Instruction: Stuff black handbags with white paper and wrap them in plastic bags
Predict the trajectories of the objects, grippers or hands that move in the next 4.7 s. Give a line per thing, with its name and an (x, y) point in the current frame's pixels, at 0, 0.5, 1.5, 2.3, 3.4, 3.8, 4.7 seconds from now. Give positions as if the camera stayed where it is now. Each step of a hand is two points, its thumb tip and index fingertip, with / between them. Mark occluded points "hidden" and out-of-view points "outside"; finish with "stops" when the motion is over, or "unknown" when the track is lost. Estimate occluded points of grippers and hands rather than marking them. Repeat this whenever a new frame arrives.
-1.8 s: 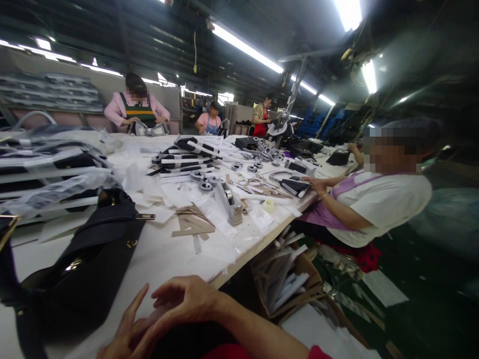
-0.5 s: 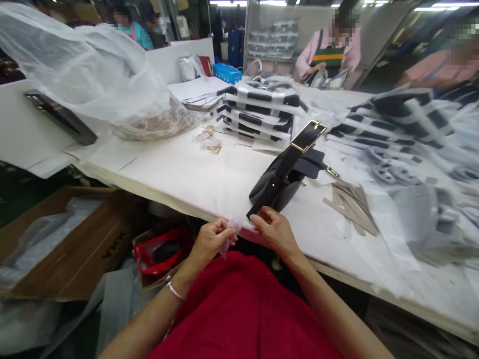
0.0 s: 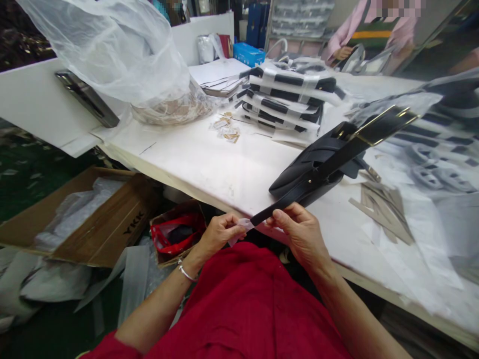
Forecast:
clear plastic strap sleeve: (239, 230) (243, 233) (245, 232) (287, 183) (300, 185) (295, 186) (274, 206)
left hand: (246, 228)/(241, 229) (251, 231)/(244, 231) (253, 227)/(249, 226) (285, 179)/(282, 182) (290, 191)/(295, 187) (291, 197)/(299, 189) (258, 239)/(258, 240)
right hand: (274, 211)/(273, 213) (273, 211)/(271, 214) (271, 210)/(271, 214) (305, 209)/(294, 207) (305, 180)/(292, 193) (297, 176)/(291, 191) (298, 180)/(291, 195)

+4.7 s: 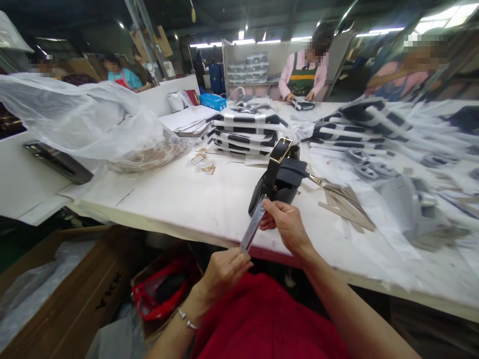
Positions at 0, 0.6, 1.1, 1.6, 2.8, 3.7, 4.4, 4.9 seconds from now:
clear plastic strap sleeve: (252, 227) (258, 229) (261, 213) (262, 205) (263, 205) (261, 213) (262, 217) (262, 211)
left hand: (246, 265)/(247, 267) (268, 207)/(265, 220) (268, 207)/(262, 218) (269, 207)/(262, 216) (267, 207)/(267, 218) (267, 213)/(266, 224) (262, 209)/(270, 225) (263, 209)/(270, 225)
right hand: (263, 200)/(263, 214) (266, 200)/(270, 219) (393, 200)/(390, 204) (447, 206)/(452, 217) (421, 236)/(433, 237) (264, 204)/(276, 209) (265, 209)/(276, 212) (272, 213)/(271, 220)

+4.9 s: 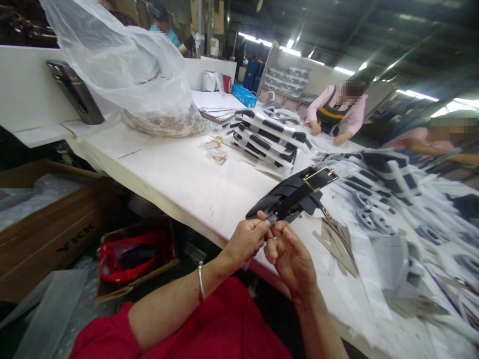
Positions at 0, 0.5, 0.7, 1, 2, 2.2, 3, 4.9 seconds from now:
clear plastic strap sleeve: (268, 221) (266, 221) (265, 221) (266, 224) (264, 229) (265, 231) (250, 238) hidden
left hand: (270, 220)/(269, 237) (268, 223)/(267, 234) (268, 222)/(268, 235) (270, 221)/(270, 236) (264, 222)/(265, 237) (264, 222)/(267, 238) (247, 266)/(238, 278) unknown
right hand: (281, 227)/(274, 234) (282, 223)/(268, 209) (279, 219)/(274, 222) (280, 223)/(274, 228) (272, 221)/(263, 230) (272, 228)/(266, 237) (268, 216)/(255, 216) (274, 237)/(277, 234)

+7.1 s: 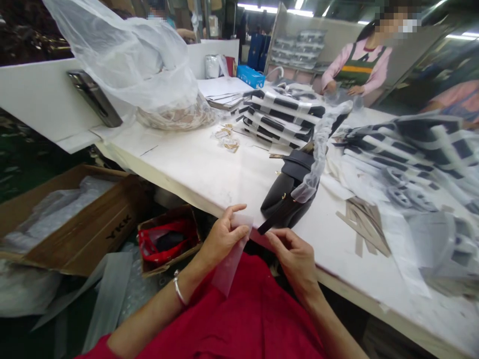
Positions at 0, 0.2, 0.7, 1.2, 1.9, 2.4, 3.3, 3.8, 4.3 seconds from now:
black handbag with gold buckle: (290, 191) (288, 191) (290, 190) (292, 187) (292, 186) (294, 186) (292, 187) (298, 184) (303, 176)
clear plastic strap sleeve: (231, 257) (230, 258) (236, 251) (237, 241) (244, 241) (246, 243) (252, 247) (277, 212) (272, 223)
left hand: (249, 227)/(245, 208) (252, 239)/(247, 208) (249, 237)/(245, 241) (237, 238)/(234, 241) (240, 237)/(238, 241) (242, 240)/(238, 244) (254, 232)/(255, 238) (283, 195)/(280, 202) (286, 192)/(281, 195)
right hand: (268, 233)/(266, 236) (254, 238)/(254, 229) (271, 230)/(271, 227) (265, 228)/(266, 230) (264, 229)/(265, 231) (265, 230)/(267, 231) (268, 229)/(267, 229) (298, 230)/(288, 228) (292, 203)/(284, 214)

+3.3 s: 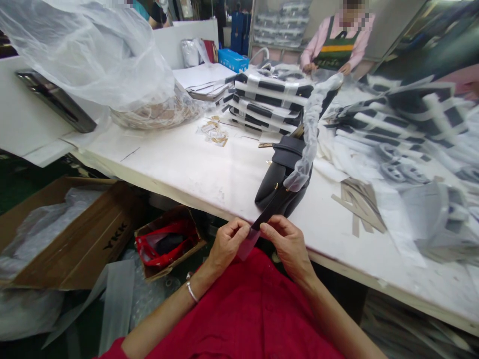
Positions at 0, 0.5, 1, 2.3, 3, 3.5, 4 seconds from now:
black handbag with gold buckle: (284, 177) (289, 173) (294, 165) (290, 169) (295, 173) stops
clear plastic strap sleeve: (248, 244) (271, 206) (265, 219) (265, 224) (273, 200) stops
left hand: (249, 228)/(250, 234) (274, 187)/(273, 195) (277, 183)/(273, 188) (257, 200)/(261, 208) (283, 200)/(275, 207) (287, 199)/(276, 203) (282, 199)/(274, 202)
right hand: (262, 224)/(262, 224) (293, 222)/(284, 220) (284, 195)/(278, 207) (284, 192)/(288, 216) (407, 209)/(386, 213) (478, 229)/outside (476, 256)/outside

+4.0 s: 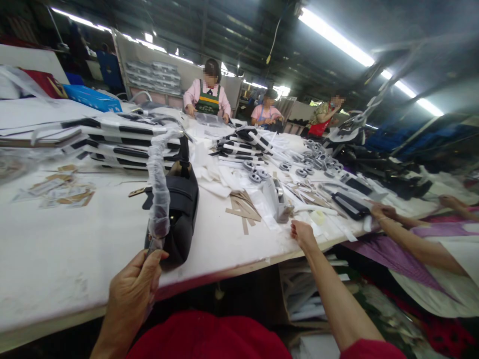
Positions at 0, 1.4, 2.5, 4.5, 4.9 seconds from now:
black handbag with gold buckle: (176, 214) (145, 223) (145, 223) (168, 218) (171, 216)
clear plastic strap sleeve: (153, 251) (147, 316) (151, 267) (146, 281) (146, 281)
left hand: (160, 250)/(161, 255) (146, 265)/(160, 276) (152, 266)/(163, 262) (108, 273)/(117, 273) (154, 208)/(158, 208)
right hand: (289, 216)/(294, 223) (154, 260)/(167, 266) (137, 269)/(116, 268) (191, 250)/(190, 251) (183, 274)/(188, 241)

